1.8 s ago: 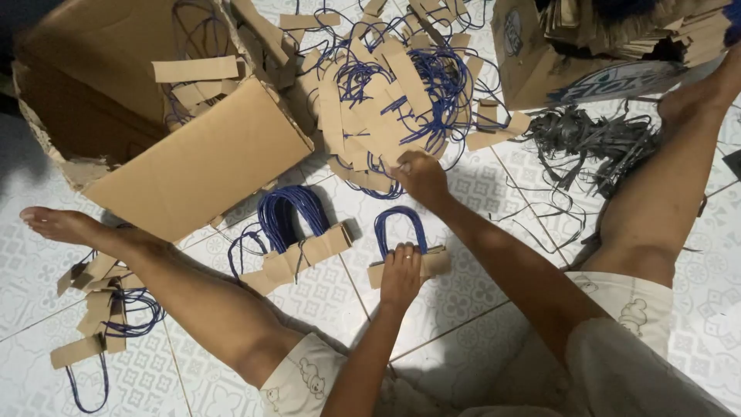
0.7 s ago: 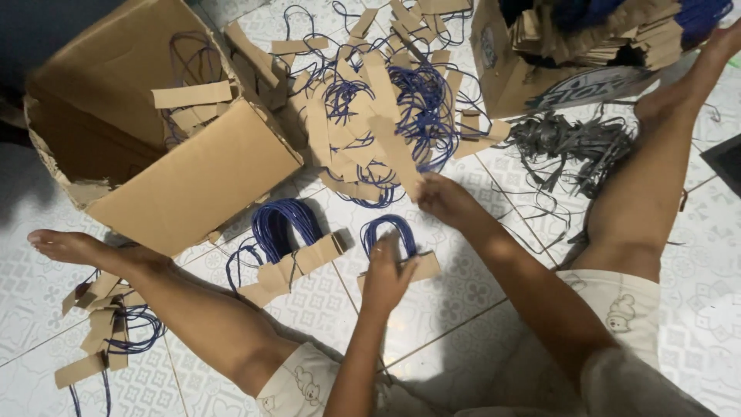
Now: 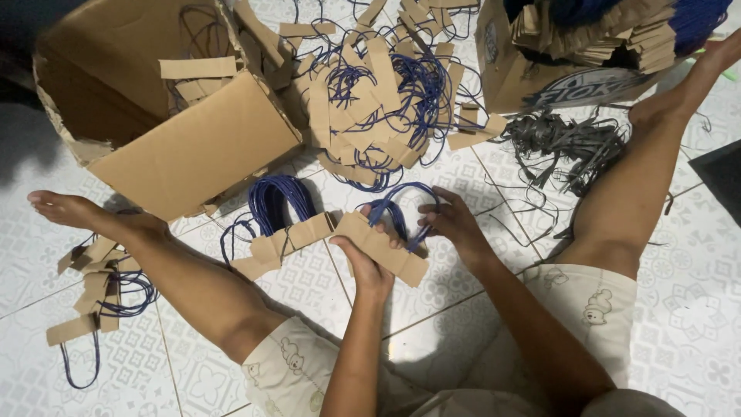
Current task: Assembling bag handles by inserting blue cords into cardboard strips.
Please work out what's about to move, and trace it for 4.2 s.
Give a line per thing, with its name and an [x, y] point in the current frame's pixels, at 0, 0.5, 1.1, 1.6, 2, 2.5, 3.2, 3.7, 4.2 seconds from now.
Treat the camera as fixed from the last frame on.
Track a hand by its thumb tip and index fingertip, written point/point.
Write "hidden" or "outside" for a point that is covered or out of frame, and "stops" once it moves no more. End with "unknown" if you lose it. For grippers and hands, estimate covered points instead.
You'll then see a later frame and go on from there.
cardboard strip with blue cord handle: [379, 246] [387, 236] [384, 231] [415, 214] [474, 183] [381, 238] [377, 244] [374, 247] [378, 258]
left hand: [325, 242]/[366, 205] [339, 241]/[370, 204] [375, 232]/[367, 207] [366, 233]/[366, 206] [345, 244]/[343, 223] [352, 231]/[375, 234] [331, 242]/[363, 224] [311, 269]/[354, 243] [325, 260]/[350, 257]
right hand: [429, 214]/[436, 190] [391, 258]/[404, 219] [401, 247]/[398, 224] [423, 217]/[419, 216] [479, 184]/[475, 181] [386, 249]/[377, 228] [389, 257]/[376, 236] [414, 228]/[416, 211] [410, 268]/[410, 240]

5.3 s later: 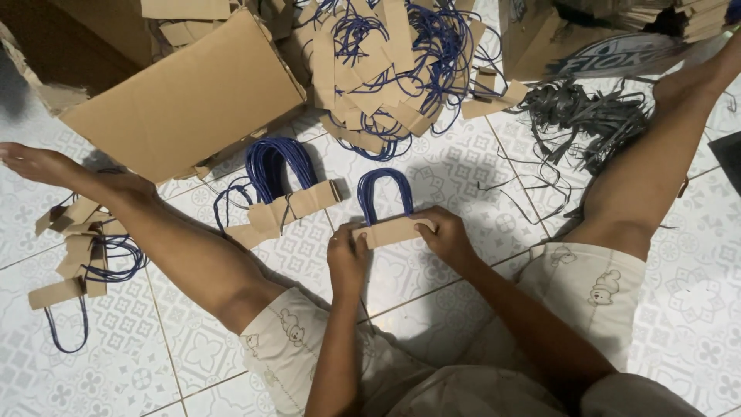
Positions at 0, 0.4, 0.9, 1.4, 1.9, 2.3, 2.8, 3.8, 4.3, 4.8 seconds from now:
left hand: [364, 235]/[361, 225] [416, 242]/[402, 213] [411, 240]/[403, 214] [415, 242]/[402, 213] [417, 241]/[403, 215] [416, 241]/[403, 215] [415, 242]/[404, 216] [414, 247]/[398, 208] [409, 242]/[396, 209] [353, 227]/[344, 222]
right hand: [416, 226]/[411, 216] [414, 225]/[409, 216] [400, 204]/[411, 191] [402, 193]/[403, 178] [385, 175]/[386, 178] [368, 183]/[367, 188] [376, 178]/[380, 181] [428, 242]/[424, 201] [421, 238]/[416, 210] [434, 198]/[439, 206]

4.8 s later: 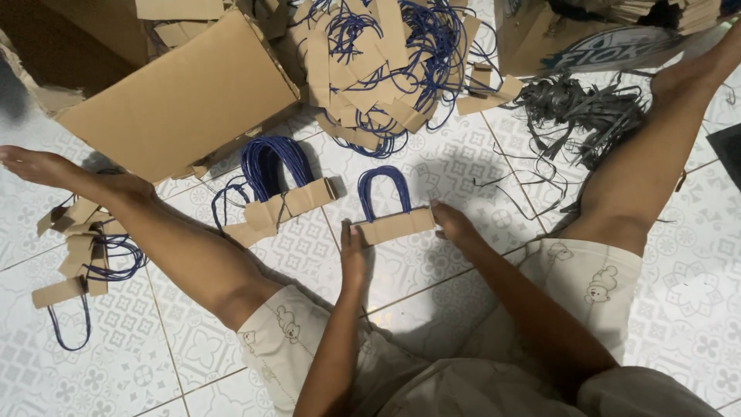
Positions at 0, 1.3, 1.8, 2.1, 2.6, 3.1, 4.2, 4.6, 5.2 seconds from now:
cardboard strip with blue cord handle: hidden hidden hidden hidden hidden hidden [410, 165] [402, 203] [402, 186]
left hand: [351, 227]/[342, 222] [379, 244]/[366, 214] [427, 242]/[401, 200] [420, 241]/[400, 207] [415, 232]/[403, 210] [419, 239]/[405, 208] [389, 173]/[397, 173] [378, 203]/[382, 209] [420, 244]/[394, 207]
right hand: [431, 197]/[437, 205] [436, 222]/[425, 206] [437, 195]/[449, 189] [423, 221]/[438, 183] [399, 244]/[414, 201] [411, 172]/[410, 155] [451, 173]/[447, 177] [449, 192]/[437, 185] [443, 206]/[435, 199]

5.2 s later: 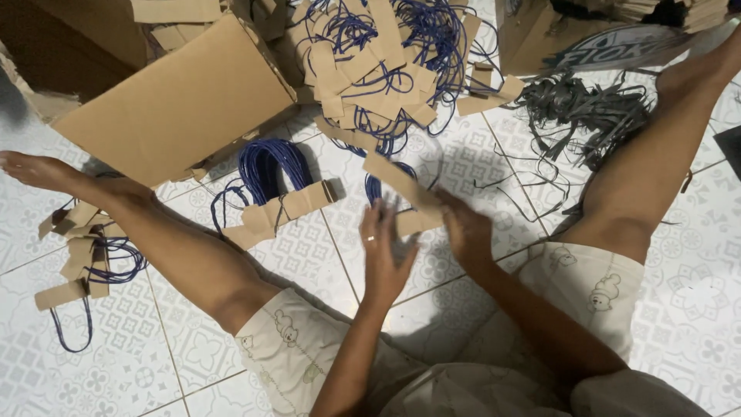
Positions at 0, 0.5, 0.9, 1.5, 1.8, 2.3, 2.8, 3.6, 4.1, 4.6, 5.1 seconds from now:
cardboard strip with blue cord handle: [403, 185] [405, 219] [402, 227] [404, 223] stops
left hand: [421, 244]/[395, 206] [380, 233]/[383, 224] [384, 237]/[368, 225] [407, 245]/[397, 211] [403, 232]/[396, 211] [420, 241]/[404, 201] [421, 233]/[405, 205] [362, 218]/[342, 215] [392, 242]/[371, 199] [372, 228]/[370, 215] [370, 228]/[369, 218]
right hand: [444, 205]/[437, 198] [425, 217]/[442, 188] [434, 222]/[445, 233] [433, 222]/[445, 232] [434, 219]/[446, 227] [429, 219]/[441, 197] [417, 233]/[421, 200] [440, 188]/[445, 190] [427, 234]/[427, 191] [435, 226]/[426, 204] [438, 221]/[427, 203]

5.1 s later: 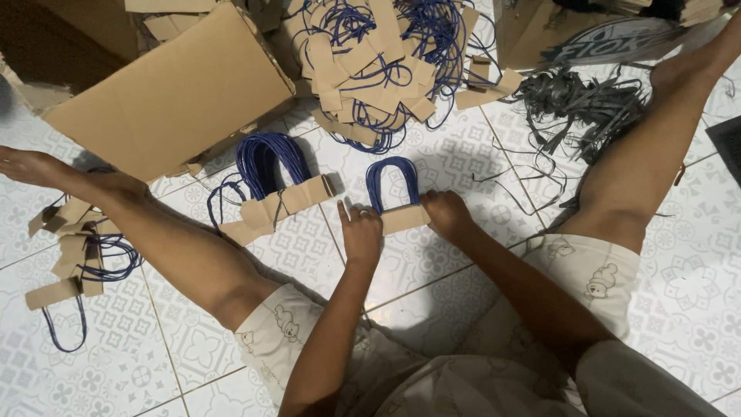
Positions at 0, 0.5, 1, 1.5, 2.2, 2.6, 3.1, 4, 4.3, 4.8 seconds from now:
cardboard strip with blue cord handle: hidden hidden hidden hidden [380, 60] [391, 179] [394, 216] [419, 255] [405, 244] [401, 224]
left hand: [367, 224]/[365, 214] [420, 247]/[405, 199] [420, 245]/[405, 202] [418, 238]/[404, 205] [437, 239]/[409, 191] [413, 195]/[385, 175] [393, 225]/[396, 233] [385, 245]/[387, 234] [380, 240]/[378, 231] [386, 227]/[374, 224]
right hand: [434, 217]/[423, 199] [424, 240]/[407, 203] [421, 244]/[406, 207] [411, 98]/[407, 88] [410, 119]/[404, 111] [411, 233]/[403, 221] [402, 209]/[396, 189] [442, 175]/[423, 159] [441, 182]/[434, 160] [420, 219]/[420, 213]

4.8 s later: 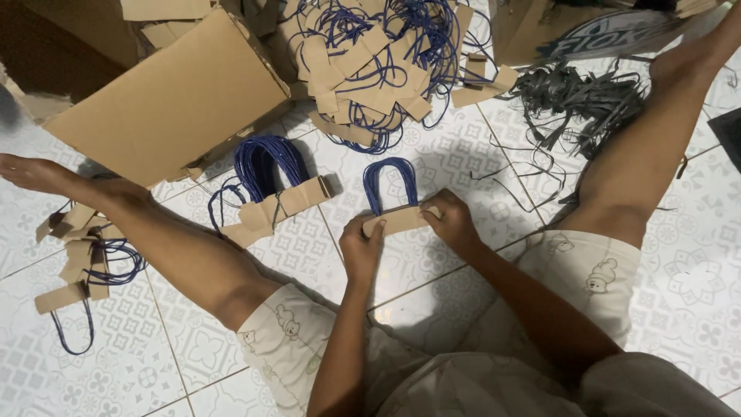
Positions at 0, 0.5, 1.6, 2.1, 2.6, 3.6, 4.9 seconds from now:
left hand: [386, 222]/[374, 220] [385, 220]/[362, 213] [411, 230]/[401, 206] [415, 232]/[400, 205] [367, 220]/[340, 218] [378, 233]/[367, 208] [424, 231]/[401, 188]
right hand: [420, 214]/[420, 208] [421, 211]/[423, 207] [427, 220]/[412, 195] [426, 226]/[418, 199] [441, 185]/[447, 184] [429, 215]/[421, 197] [432, 207]/[435, 176]

